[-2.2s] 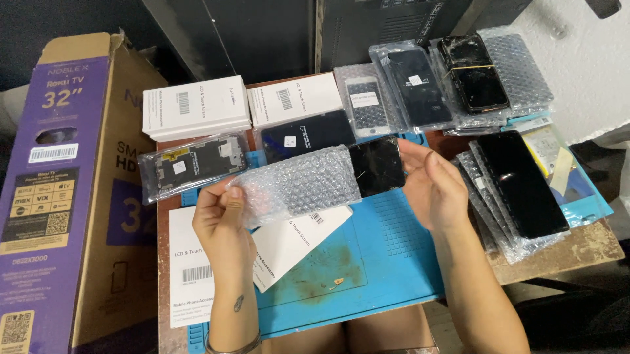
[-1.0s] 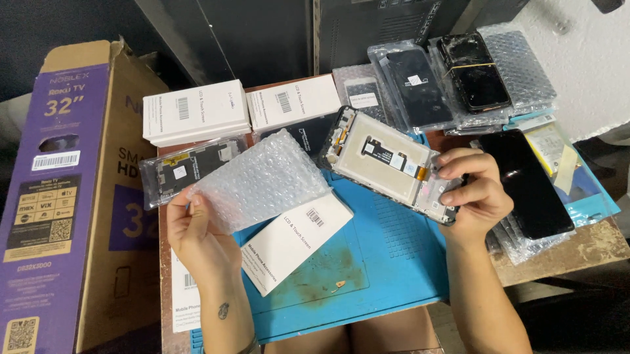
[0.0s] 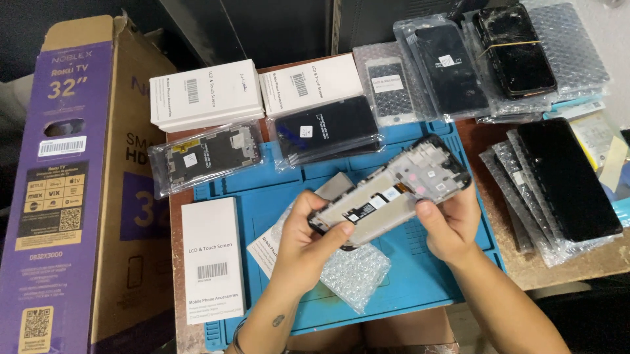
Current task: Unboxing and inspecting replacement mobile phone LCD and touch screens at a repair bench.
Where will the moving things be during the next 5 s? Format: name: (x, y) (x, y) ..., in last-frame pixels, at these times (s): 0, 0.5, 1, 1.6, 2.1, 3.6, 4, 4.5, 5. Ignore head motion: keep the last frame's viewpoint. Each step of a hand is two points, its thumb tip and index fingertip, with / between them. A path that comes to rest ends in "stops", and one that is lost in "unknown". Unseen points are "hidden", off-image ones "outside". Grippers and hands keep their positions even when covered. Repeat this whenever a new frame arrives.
cracked black phone screen: (391, 194) (401, 197) (401, 200) (405, 207) (404, 206) (411, 213) (412, 214) (412, 214) (403, 219)
left hand: (349, 226)/(331, 217) (370, 234)/(373, 211) (371, 236)/(372, 221) (390, 245)/(382, 225) (388, 266)/(386, 222) (387, 303)/(387, 216) (387, 301)/(391, 220) (385, 292)/(384, 217) (371, 267)/(395, 214)
right hand: (426, 205)/(429, 179) (404, 199)/(410, 196) (401, 203)/(437, 187) (409, 198)/(444, 189) (458, 190)/(479, 122) (439, 216)/(449, 129) (442, 220)/(449, 132) (440, 222)/(453, 134) (449, 229)/(440, 144)

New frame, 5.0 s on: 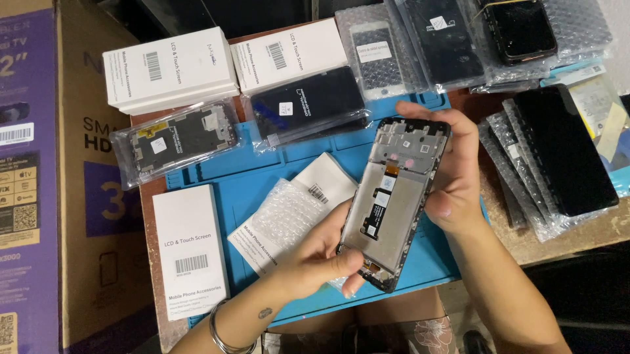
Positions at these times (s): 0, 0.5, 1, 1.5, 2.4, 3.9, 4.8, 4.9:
cracked black phone screen: (394, 203) (388, 215) (396, 193) (399, 192) (343, 206) (341, 186) stops
left hand: (358, 258)/(385, 196) (369, 274)/(389, 211) (355, 224)/(376, 206) (333, 206)/(356, 189) (320, 192)/(338, 179) (338, 203)/(335, 161) (339, 209)/(317, 158) (341, 208)/(318, 160)
right hand: (445, 213)/(435, 115) (409, 208)/(421, 135) (452, 158)/(461, 114) (451, 183)/(455, 162) (390, 215)/(391, 202) (354, 289)/(355, 191) (354, 279)/(348, 194) (351, 279)/(347, 194)

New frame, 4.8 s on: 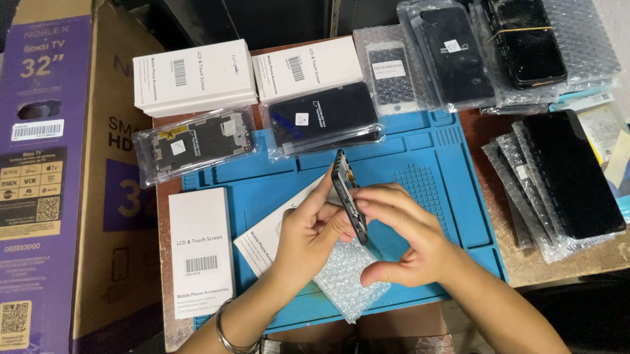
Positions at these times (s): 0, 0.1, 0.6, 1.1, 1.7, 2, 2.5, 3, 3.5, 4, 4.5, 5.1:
cracked black phone screen: (348, 198) (351, 198) (353, 195) (376, 178) (407, 149) (431, 133) (470, 154) (425, 176) (375, 192) (315, 217) (462, 123) (468, 181)
clear bubble wrap sleeve: (337, 264) (337, 264) (337, 264) (337, 264) (337, 264) (337, 264) (347, 198) (333, 206) (317, 216) (312, 219) (459, 124) (471, 182)
white LCD screen box: (287, 228) (287, 228) (287, 228) (287, 228) (287, 228) (287, 228) (287, 228) (287, 228) (287, 228) (287, 228) (294, 223) (316, 222)
left hand: (350, 218)/(332, 168) (352, 217)/(332, 170) (355, 220)/(334, 171) (351, 218)/(356, 186) (364, 310)/(371, 191) (314, 259)/(364, 235) (352, 214)/(320, 177) (338, 208)/(321, 176) (346, 223)/(327, 175) (353, 236)/(318, 179) (348, 240)/(300, 167) (348, 243)/(335, 175)
right hand: (363, 287)/(362, 204) (361, 286)/(360, 204) (373, 294)/(366, 203) (392, 211)/(375, 179) (416, 173)/(407, 146) (437, 158)/(436, 137) (476, 161)/(479, 124) (418, 180)/(434, 155) (373, 195)/(383, 164) (370, 231)/(364, 197) (508, 144)/(546, 143) (509, 150)/(531, 130)

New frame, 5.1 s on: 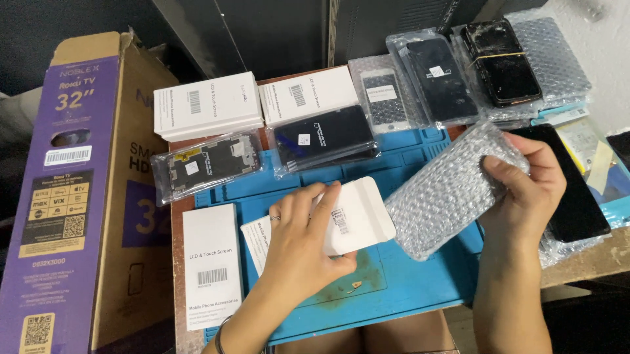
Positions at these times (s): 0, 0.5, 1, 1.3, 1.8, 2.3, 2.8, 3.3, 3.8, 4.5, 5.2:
cracked black phone screen: (457, 190) (439, 178) (423, 184) hidden hidden hidden hidden hidden hidden hidden hidden
clear bubble wrap sleeve: (457, 190) (437, 178) (418, 185) (381, 187) hidden hidden hidden hidden hidden hidden hidden
white LCD screen box: (320, 228) (334, 229) (325, 228) (325, 225) (322, 239) (357, 260) (363, 273) (358, 290) (331, 265) (432, 65) (432, 65)
left hand: (351, 251)/(336, 188) (370, 253)/(342, 192) (357, 236)/(345, 190) (360, 230)/(338, 182) (327, 284)/(315, 202) (347, 260)/(354, 248) (374, 271)/(368, 268) (343, 304)/(345, 290) (265, 236)/(277, 218) (342, 226)/(342, 223) (346, 230)/(344, 227)
right hand: (489, 161)/(508, 143) (482, 156)/(505, 146) (458, 167)/(482, 151) (399, 196)/(405, 178) (366, 298)/(364, 226) (399, 254)/(388, 239) (410, 272)/(398, 263) (398, 310)/(377, 267) (367, 327)/(326, 283) (415, 95)/(450, 61) (409, 99)/(451, 57)

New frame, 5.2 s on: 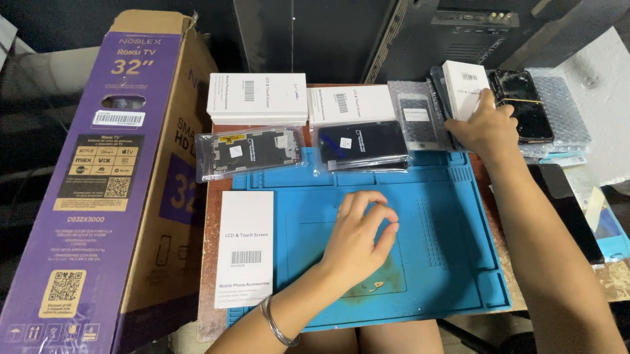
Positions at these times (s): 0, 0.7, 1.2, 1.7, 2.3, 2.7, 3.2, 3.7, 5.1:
white LCD screen box: (351, 103) (351, 103) (346, 99) (405, 178) (425, 221) (424, 230) (425, 243) (431, 252) (424, 241)
left hand: (394, 225)/(392, 222) (395, 235)/(392, 230) (381, 227)/(375, 206) (384, 205)/(344, 168) (387, 215)/(384, 190) (404, 234)/(387, 196) (395, 243)/(396, 207) (381, 245)/(409, 218) (378, 240)/(398, 209)
right hand: (447, 122)/(487, 93) (372, 117)/(378, 96) (370, 126)/(362, 85) (419, 227)/(444, 144) (470, 232)/(485, 227) (476, 248)/(525, 245) (512, 277)/(499, 263) (478, 286)/(481, 256) (488, 277)/(483, 256)

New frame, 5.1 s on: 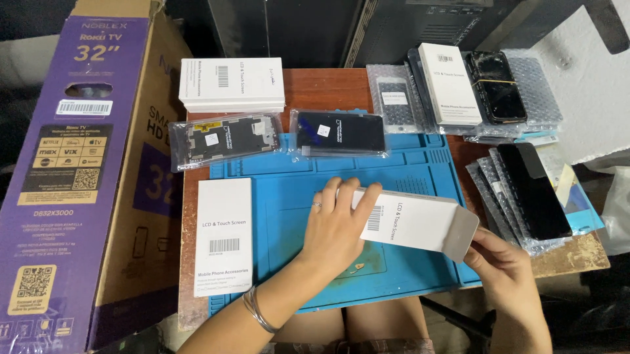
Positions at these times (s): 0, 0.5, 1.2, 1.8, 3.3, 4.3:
white LCD screen box: (402, 219) (399, 214) (402, 207) (410, 205) (356, 189) (371, 210)
bubble-wrapped screen with white label: hidden hidden hidden hidden (427, 156) (405, 164)
left hand: (357, 220)/(374, 188) (356, 219)/(374, 186) (347, 217)/(363, 179) (364, 228)/(371, 185) (364, 199)/(364, 152) (337, 177)/(343, 162)
right hand: (463, 252)/(458, 231) (454, 231)/(448, 214) (470, 210)/(459, 210) (470, 197)/(476, 192) (447, 146)/(438, 122) (447, 157)/(467, 130)

